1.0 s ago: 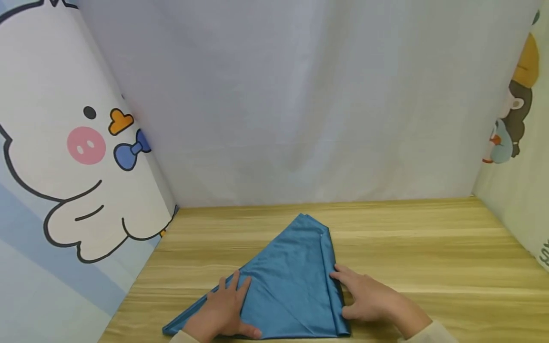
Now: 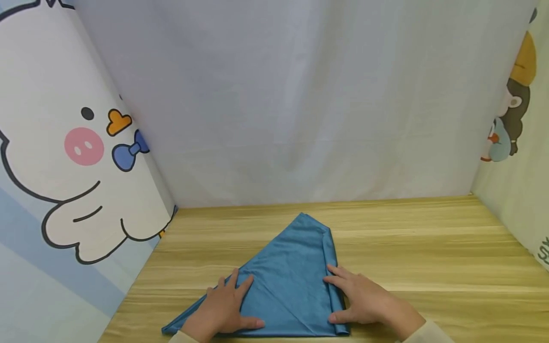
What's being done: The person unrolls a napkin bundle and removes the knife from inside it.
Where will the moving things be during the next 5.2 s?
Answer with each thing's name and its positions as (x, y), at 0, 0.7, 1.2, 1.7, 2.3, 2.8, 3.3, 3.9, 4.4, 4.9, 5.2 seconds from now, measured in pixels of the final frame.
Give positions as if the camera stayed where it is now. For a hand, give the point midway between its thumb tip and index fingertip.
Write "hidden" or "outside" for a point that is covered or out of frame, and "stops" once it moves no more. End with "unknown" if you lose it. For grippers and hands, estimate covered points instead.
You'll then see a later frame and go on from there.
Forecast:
blue cloth napkin: (284, 283) (283, 283) (271, 284) (263, 286) (262, 286) (266, 275) (268, 273) (269, 273) (271, 273) (274, 278) (276, 281)
left hand: (257, 290) (255, 293) (241, 293) (231, 293) (234, 293) (270, 298) stops
right hand: (318, 290) (318, 290) (305, 293) unknown

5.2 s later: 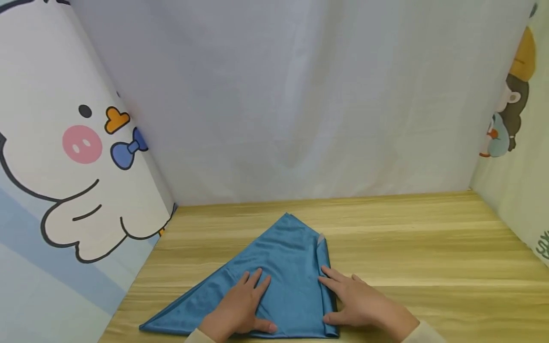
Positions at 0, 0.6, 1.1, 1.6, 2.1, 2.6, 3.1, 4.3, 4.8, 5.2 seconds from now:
silver table knife: (321, 238) (323, 239) (322, 239) (323, 240) (327, 239) (329, 238) (333, 242) stops
right hand: (313, 290) (316, 289) (301, 294) (308, 293) (313, 292) (319, 291) (323, 289) (331, 289) (317, 290) (318, 290)

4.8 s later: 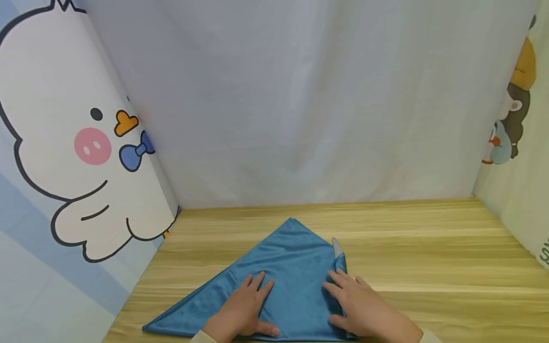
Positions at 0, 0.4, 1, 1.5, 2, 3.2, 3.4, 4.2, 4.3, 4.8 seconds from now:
blue cloth napkin: (283, 287) (283, 286) (283, 287) (284, 286) (284, 287) (285, 287) (288, 288) (290, 293) (289, 293) (296, 291)
silver table knife: (337, 248) (337, 248) (338, 249) (339, 247) (341, 246) (348, 254) stops
right hand: (320, 294) (321, 294) (325, 293) (329, 291) (335, 288) (349, 287) (349, 287) unknown

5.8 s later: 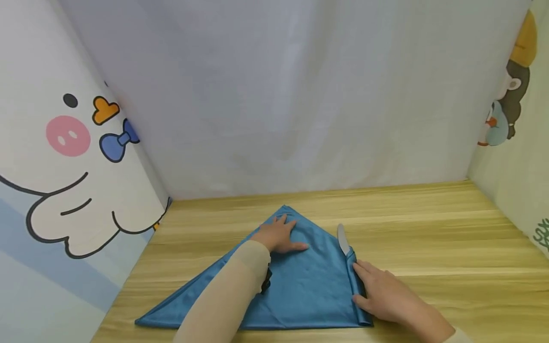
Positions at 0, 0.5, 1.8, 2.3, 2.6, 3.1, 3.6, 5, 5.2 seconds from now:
silver table knife: (343, 240) (343, 241) (345, 241) (348, 240) (348, 241) (358, 246) stops
left hand: (296, 230) (262, 275) (242, 285) stops
right hand: (343, 274) (341, 274) (339, 283) (342, 282) (343, 282) (353, 281) stops

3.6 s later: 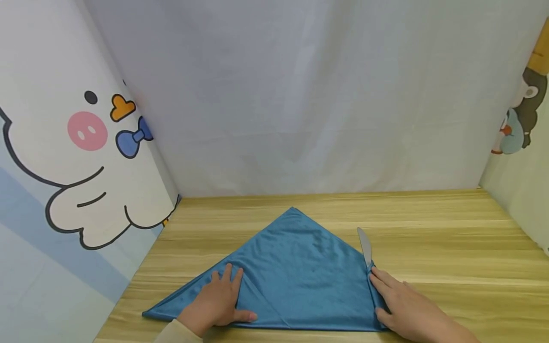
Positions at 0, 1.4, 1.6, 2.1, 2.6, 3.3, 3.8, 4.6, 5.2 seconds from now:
silver table knife: (366, 250) (368, 250) (370, 251) (372, 250) (375, 250) (376, 250) (377, 249) (380, 254) (380, 255)
right hand: (360, 286) (358, 290) (359, 289) (363, 288) (367, 288) (370, 288) (368, 288) (380, 286) (372, 287)

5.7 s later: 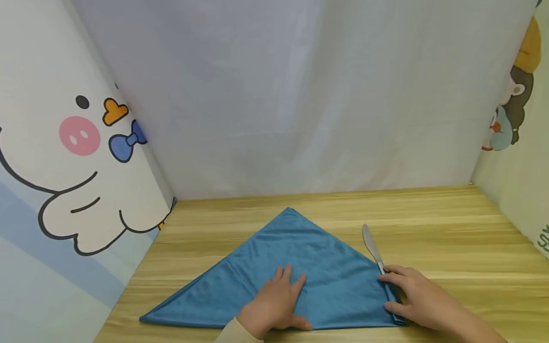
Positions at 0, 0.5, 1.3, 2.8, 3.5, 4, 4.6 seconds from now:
silver table knife: (374, 252) (373, 252) (379, 251) (387, 254) stops
right hand: (370, 285) (372, 284) (373, 284) (388, 287) (390, 288) (390, 296) (393, 292)

